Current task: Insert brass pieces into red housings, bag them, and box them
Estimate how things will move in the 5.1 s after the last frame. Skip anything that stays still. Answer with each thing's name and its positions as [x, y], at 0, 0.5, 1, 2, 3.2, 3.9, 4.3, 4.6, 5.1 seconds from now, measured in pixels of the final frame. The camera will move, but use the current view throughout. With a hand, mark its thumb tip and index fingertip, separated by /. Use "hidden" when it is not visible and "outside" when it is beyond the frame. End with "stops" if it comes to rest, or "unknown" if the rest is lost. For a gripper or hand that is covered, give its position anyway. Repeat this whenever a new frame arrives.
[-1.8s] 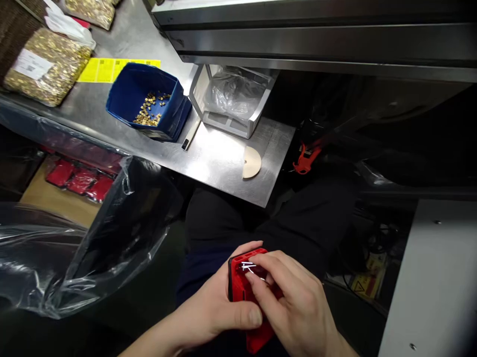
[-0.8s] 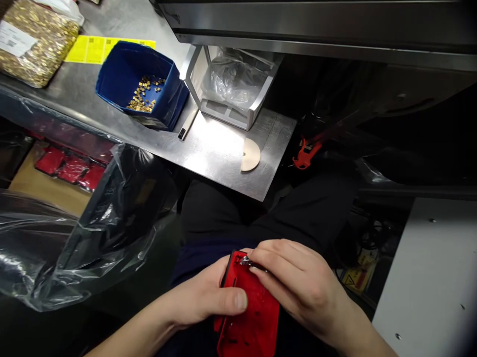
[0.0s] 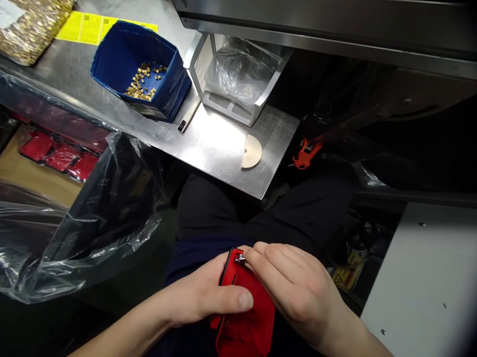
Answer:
red housing with black trim: [245, 309] [246, 289] [246, 282] [231, 284] [223, 292] [199, 308] [214, 308] [219, 308] [221, 308]
metal nail clipper: [241, 259] [268, 276] [253, 276] [259, 191] [215, 150] [251, 255] [259, 273] [263, 275] [264, 274]
left hand: [256, 303]/[277, 277] [258, 344]/[260, 243] outside/[261, 245] [222, 315]/[245, 234] [208, 315]/[247, 247] outside/[239, 275] outside/[250, 284] outside/[252, 285] outside/[253, 285]
right hand: [258, 270]/[246, 255] [265, 280]/[262, 275] [251, 288]/[247, 284] [259, 193]/[263, 191] [213, 156]/[221, 148] [255, 265]/[248, 250] [265, 281]/[257, 270] [268, 283]/[261, 270] [270, 280]/[261, 271]

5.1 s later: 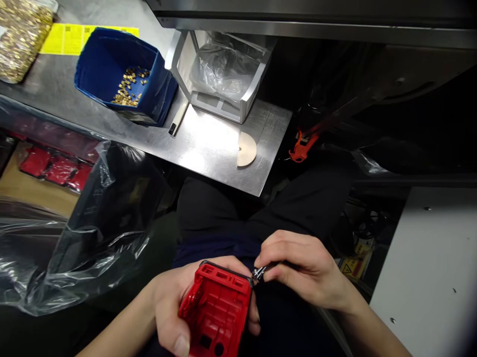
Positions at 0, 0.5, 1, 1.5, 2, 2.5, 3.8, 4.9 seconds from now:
red housing with black trim: [216, 311] [224, 310] [238, 317] [235, 321] [197, 234] [201, 223] [246, 215] [242, 219]
metal nail clipper: [259, 274] [285, 249] [258, 253] [254, 257] [207, 155] [201, 149] stops
left hand: outside/[249, 285] outside/[265, 284] outside/[266, 340] outside/[258, 346] [176, 215]/[210, 206] [179, 210]/[196, 199] [217, 209]/[231, 196] [219, 213]/[230, 208]
right hand: [265, 279]/[256, 271] [286, 257]/[279, 252] [265, 253]/[256, 257] [259, 252]/[252, 256] [205, 162]/[208, 157] [209, 203]/[207, 194] [273, 215]/[259, 220] [262, 211]/[251, 212]

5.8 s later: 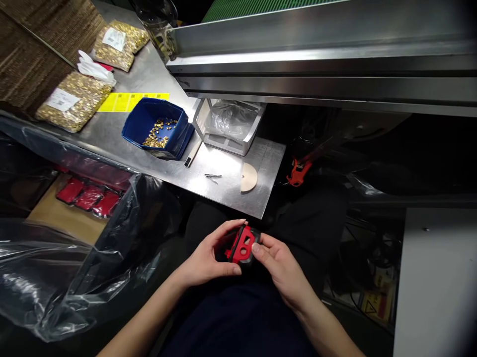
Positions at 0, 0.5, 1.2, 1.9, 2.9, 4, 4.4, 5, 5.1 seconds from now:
red housing with black trim: [243, 245] [245, 245] [233, 246] [238, 277] [218, 261] [204, 273] [206, 263] [213, 266] [215, 261]
beige half-round pad: [248, 177] [248, 177] [248, 177] [248, 177] [248, 177] [248, 177] [246, 172] [222, 272] [220, 262]
left hand: [242, 274]/[244, 222] [244, 277]/[243, 223] [219, 219]/[246, 227] [216, 231]/[264, 260] [203, 223]/[239, 228] [201, 239]/[226, 223] [196, 238]/[212, 227] [213, 239]/[223, 236] [214, 236]/[224, 239]
right hand: [252, 243]/[240, 239] [252, 249]/[240, 246] [241, 272]/[233, 266] [263, 248]/[253, 243] [213, 303]/[215, 284] [218, 239]/[214, 254] [238, 178]/[254, 171] [226, 277]/[231, 277] [225, 270]/[231, 268]

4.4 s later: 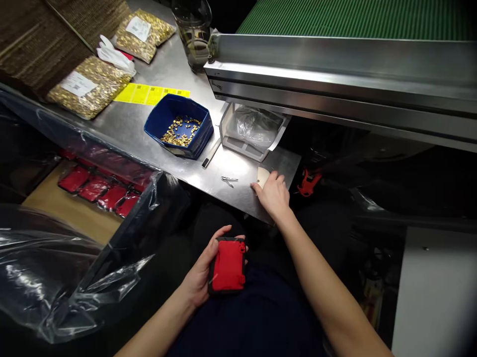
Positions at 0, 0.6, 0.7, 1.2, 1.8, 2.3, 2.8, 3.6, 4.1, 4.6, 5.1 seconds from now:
red housing with black trim: [227, 266] [230, 269] [231, 264] [232, 268] [231, 266] [233, 263] [233, 263] [225, 264] [230, 252] [242, 246] [261, 257]
beige half-round pad: [263, 178] [239, 276] [236, 265] [236, 272] [240, 261] [239, 266] [239, 264] [266, 186] stops
orange air blow gun: [309, 182] [309, 182] [309, 182] [309, 182] [309, 182] [309, 182] [309, 182] [309, 182] [303, 186] [279, 252] [298, 244]
left hand: [219, 239]/[230, 229] [230, 241]/[238, 238] [230, 238]/[239, 242] [233, 236]/[241, 244] [234, 234]/[242, 244] [234, 233]/[242, 243] [235, 233]/[242, 241] [219, 244]/[232, 236] [221, 236]/[230, 226] [248, 248]/[239, 222] [259, 274]/[267, 234]
right hand: [256, 183]/[271, 176] [245, 281]/[248, 280] [243, 273]/[247, 272] [244, 275]/[248, 275] [248, 272]/[250, 271] [245, 271]/[250, 272] [245, 267]/[248, 267] [289, 181]/[285, 176] [311, 185]/[303, 180] [292, 253]/[296, 251] [309, 237]/[310, 233]

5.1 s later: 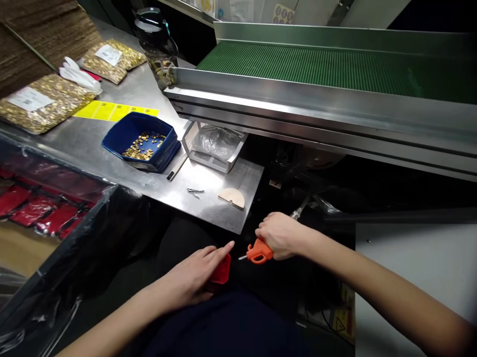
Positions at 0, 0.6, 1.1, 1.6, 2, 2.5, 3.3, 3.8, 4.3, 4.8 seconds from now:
red housing with black trim: [220, 270] [189, 270] [192, 260] [222, 272] [225, 268] [238, 261] [220, 257] [220, 258] [216, 259] [221, 261]
orange air blow gun: [260, 252] [271, 195] [273, 191] stops
left hand: [216, 288]/[227, 245] [183, 249]/[194, 239] [183, 236]/[210, 233] [222, 242]/[231, 258] [224, 244]/[232, 252] [222, 244]/[233, 231] [217, 236]/[224, 244] [215, 241]/[224, 240] [206, 254]/[217, 228] [217, 270]/[224, 238]
right hand: [269, 244]/[270, 240] [275, 190]/[269, 187] [259, 220]/[254, 208] [225, 274]/[223, 252] [232, 258]/[228, 248] [231, 260]/[222, 278] [242, 245]/[228, 273] [241, 248]/[231, 268] [222, 282]/[222, 255] [232, 278]/[225, 252]

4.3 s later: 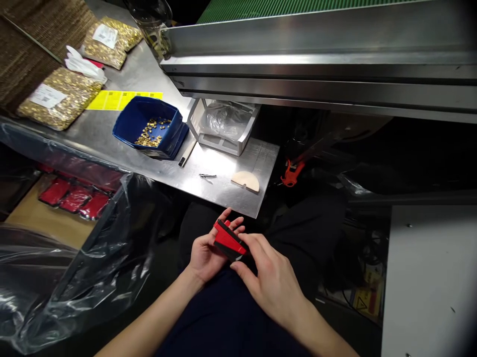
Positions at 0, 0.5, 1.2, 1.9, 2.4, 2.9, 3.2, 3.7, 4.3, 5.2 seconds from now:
red housing with black trim: [230, 242] [235, 245] [233, 189] [232, 186] [232, 186] [232, 186] [232, 186] [232, 186] [257, 211] [235, 242]
small clear plastic bag: hidden hidden hidden [225, 127] [242, 142] [230, 213] [216, 233] [193, 243] [202, 236] [232, 230]
left hand: [220, 237]/[230, 211] [231, 253]/[237, 222] [208, 206]/[206, 200] [229, 107]/[225, 111] [236, 138]/[234, 146] [230, 209]/[222, 207] [210, 220]/[205, 226] [188, 231]/[188, 234] [194, 217]/[192, 224] [228, 224]/[230, 226]
right hand: [237, 264]/[236, 238] [247, 260]/[239, 235] [242, 203]/[237, 188] unknown

